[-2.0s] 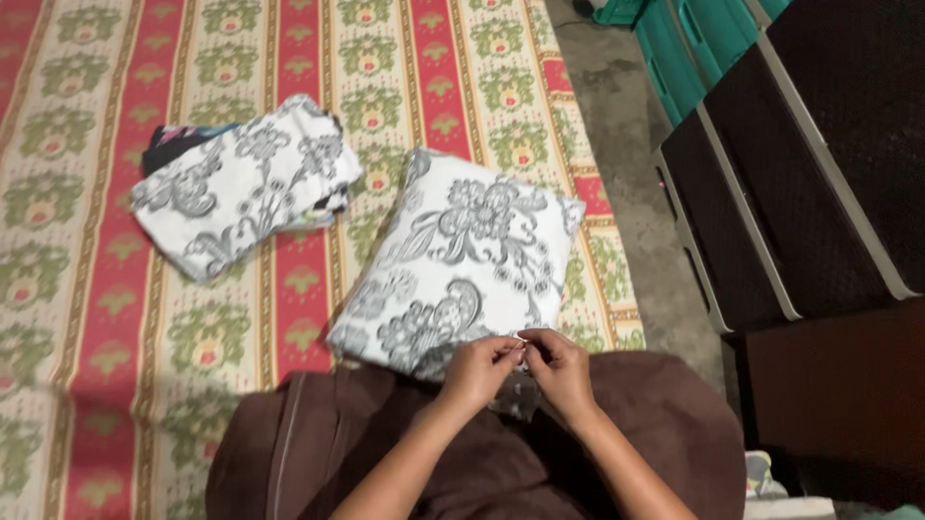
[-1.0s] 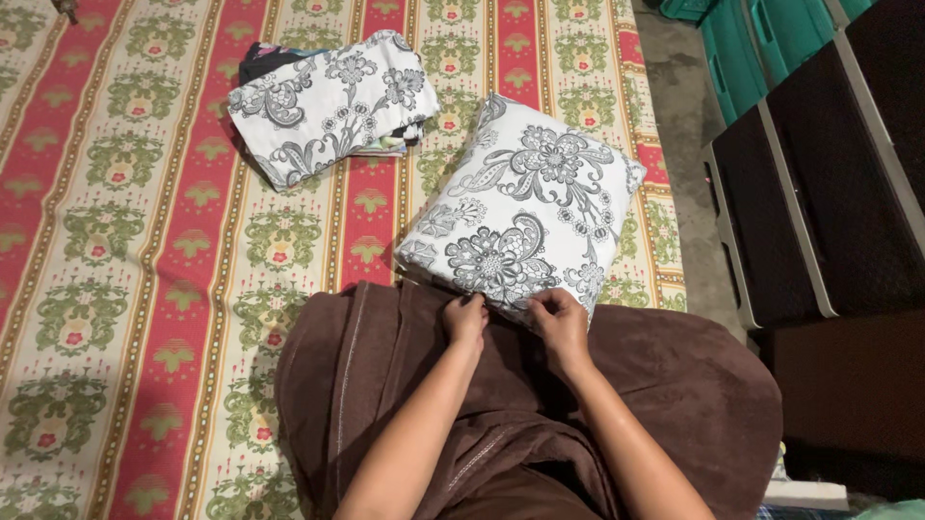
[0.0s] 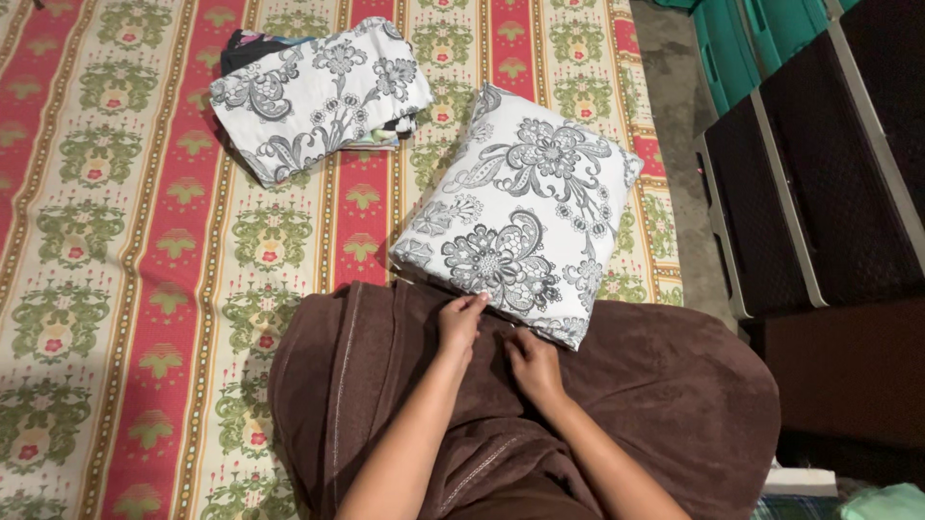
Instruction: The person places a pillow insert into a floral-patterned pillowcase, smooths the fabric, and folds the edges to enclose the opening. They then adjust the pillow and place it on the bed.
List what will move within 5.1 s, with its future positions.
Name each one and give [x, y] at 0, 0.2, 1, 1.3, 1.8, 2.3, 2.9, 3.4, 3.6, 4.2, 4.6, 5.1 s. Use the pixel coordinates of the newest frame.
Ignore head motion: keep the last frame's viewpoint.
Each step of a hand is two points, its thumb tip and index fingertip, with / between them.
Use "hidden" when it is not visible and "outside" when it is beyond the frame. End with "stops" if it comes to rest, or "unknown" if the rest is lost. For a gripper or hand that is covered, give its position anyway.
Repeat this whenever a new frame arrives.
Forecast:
pillow in white and gray floral pillowcase: [517, 215] [518, 210] [562, 241] [592, 254] [572, 252] [617, 206] [579, 317] [596, 331] [600, 337] [596, 342] stops
left hand: [488, 296]/[485, 303] [489, 293]/[485, 299] [578, 276]/[573, 297] [606, 235]/[605, 255] [571, 232]/[551, 205] [611, 165]/[651, 144] [585, 270]/[580, 251] [609, 290]/[601, 275] [601, 297]/[599, 274] [597, 308]/[591, 296] [593, 306]/[591, 295] [583, 303]/[589, 294]
right hand: [508, 342]/[512, 338] [507, 331]/[510, 327] [639, 317]/[646, 313] [675, 258]/[675, 243] [630, 193]/[632, 183] [739, 124]/[742, 126] [707, 250]/[709, 247] [702, 284]/[702, 271] [653, 305]/[645, 285] [647, 328]/[634, 305] [639, 325]/[636, 308] [630, 321]/[625, 304]

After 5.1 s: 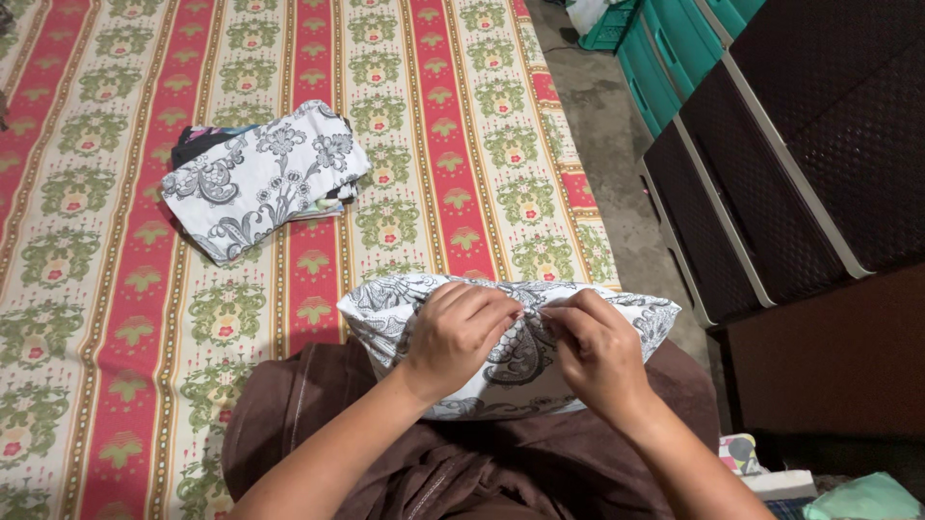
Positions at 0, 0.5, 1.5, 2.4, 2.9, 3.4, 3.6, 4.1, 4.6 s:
pillow in white and gray floral pillowcase: [510, 348] [502, 347] [501, 353] [508, 355] [506, 351] [507, 354] [508, 355] [503, 354] [493, 358]
left hand: [512, 316]/[514, 308] [505, 316]/[504, 307] [493, 324]/[500, 313] [504, 320]/[507, 316] [501, 307]/[511, 306] [511, 314]/[515, 310] [513, 321]/[512, 311] [495, 317]/[485, 307] [492, 322]/[484, 316]
right hand: [555, 327]/[546, 311] [535, 320]/[527, 305] [547, 311]/[532, 297] [558, 327]/[546, 313] [545, 314]/[542, 302] [549, 331]/[534, 319] [554, 329]/[533, 315] [532, 327]/[541, 321] [516, 325]/[517, 315]

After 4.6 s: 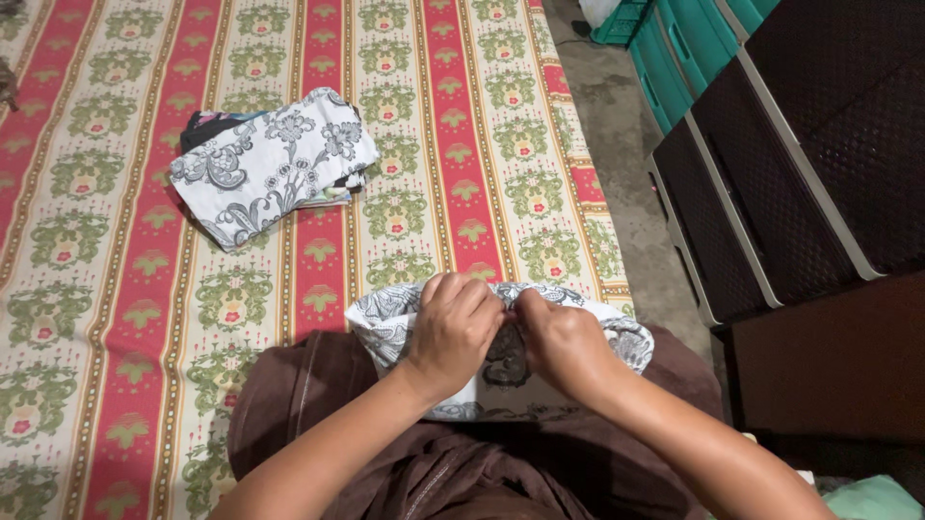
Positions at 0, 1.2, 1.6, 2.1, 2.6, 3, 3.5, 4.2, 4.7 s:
pillow in white and gray floral pillowcase: [503, 352] [513, 353] [511, 353] [511, 356] [513, 363] [509, 367] [513, 367] [511, 372] [516, 365]
left hand: [504, 317]/[496, 311] [495, 316]/[492, 302] [490, 321]/[484, 303] [496, 323]/[491, 306] [496, 339]/[495, 317] [489, 353]/[492, 311] [494, 351]/[503, 317] [488, 343]/[500, 316] [495, 351]/[483, 291]
right hand: [527, 321]/[529, 310] [538, 305]/[525, 298] [535, 313]/[516, 299] [534, 314]/[521, 298] [533, 326]/[514, 314] [529, 336]/[504, 317] [543, 348]/[523, 326] [530, 350]/[500, 318] [539, 374]/[542, 310]

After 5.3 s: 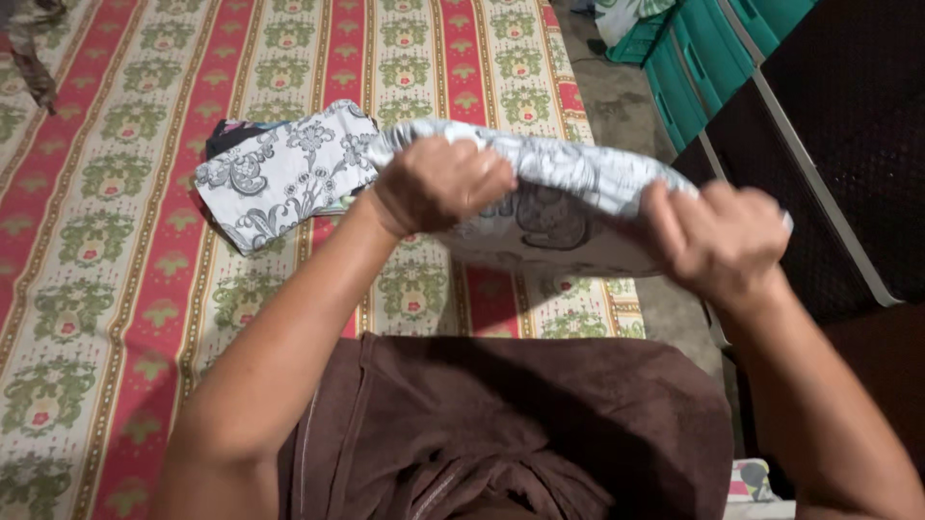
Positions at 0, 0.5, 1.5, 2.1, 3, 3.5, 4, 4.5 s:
pillow in white and gray floral pillowcase: [564, 205] [529, 284] [522, 281] [523, 282] [503, 269] [504, 267] [494, 279] [498, 264]
left hand: [509, 179]/[484, 174] [420, 332]/[421, 332] [450, 356]/[448, 347] [475, 335]/[479, 331] [435, 254]/[428, 251] [458, 240]/[430, 214] [436, 195]/[420, 185] [499, 278]/[485, 246]
right hand: [630, 207]/[659, 193] [492, 400]/[477, 373] [487, 332]/[486, 296] [489, 325]/[489, 291] [619, 245]/[617, 262] [558, 237]/[573, 217] [546, 209]/[556, 194] [505, 275]/[516, 247]

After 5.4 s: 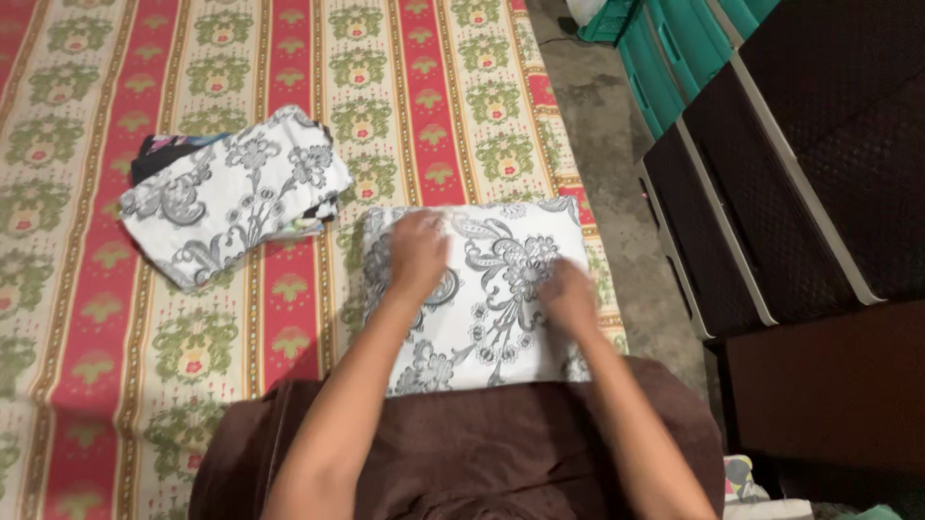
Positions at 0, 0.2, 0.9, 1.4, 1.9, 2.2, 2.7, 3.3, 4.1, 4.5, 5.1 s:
pillow in white and gray floral pillowcase: [483, 299] [474, 308] [470, 290] [472, 295] [467, 304] [470, 300] [469, 298] [506, 251] [498, 317] [479, 284] [475, 297]
left hand: [444, 241]/[434, 221] [483, 234]/[472, 219] [493, 233]/[475, 216] [482, 255]/[463, 224] [411, 230]/[383, 212] [405, 257]/[376, 228] [430, 317]/[404, 284] [476, 328]/[454, 289] [391, 292]/[389, 292] [404, 262]/[376, 242] [484, 299]/[475, 266]
right hand: [543, 296]/[550, 271] [480, 394]/[470, 327] [484, 373]/[479, 366] [492, 298]/[494, 276] [514, 235]/[528, 211] [571, 254]/[589, 239] [588, 314]/[601, 302] [584, 265]/[581, 242] [519, 336]/[524, 330] [604, 292]/[603, 301] [480, 288]/[486, 257]

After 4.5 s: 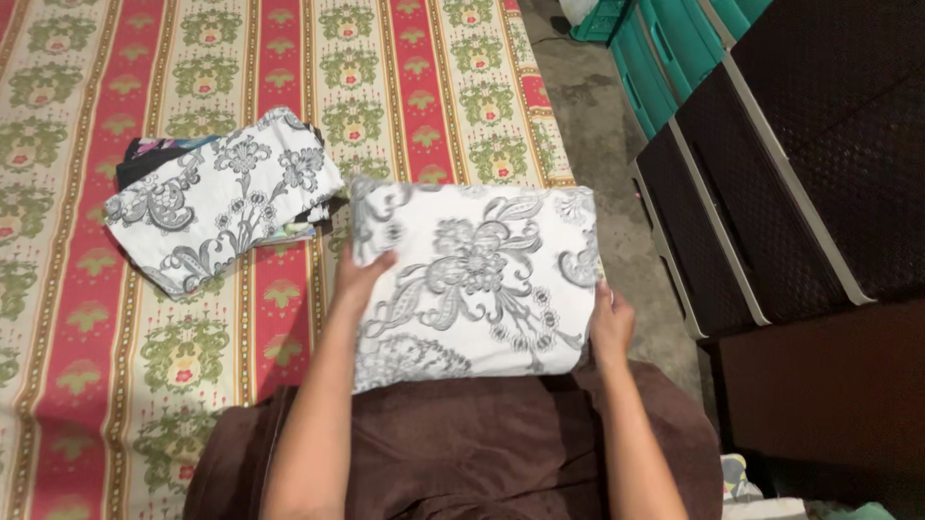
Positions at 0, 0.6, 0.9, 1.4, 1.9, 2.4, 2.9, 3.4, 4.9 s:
pillow in white and gray floral pillowcase: [474, 282] [470, 295] [475, 296] [477, 295] [478, 287] [466, 290] [454, 297] [473, 305] [456, 11]
left hand: [399, 260]/[370, 241] [480, 296]/[470, 263] [423, 294]/[408, 260] [472, 338]/[468, 309] [372, 272]/[340, 249] [452, 259]/[445, 230] [377, 210]/[362, 191] [386, 309]/[379, 302] [373, 40]/[351, 27]
right hand: [598, 288]/[598, 296] [475, 285]/[481, 254] [533, 278]/[547, 252] [505, 330]/[512, 301] [435, 379]/[432, 352] [548, 222]/[564, 209] [553, 220]/[562, 207] [565, 286]/[563, 293] [557, 24]/[560, 20]

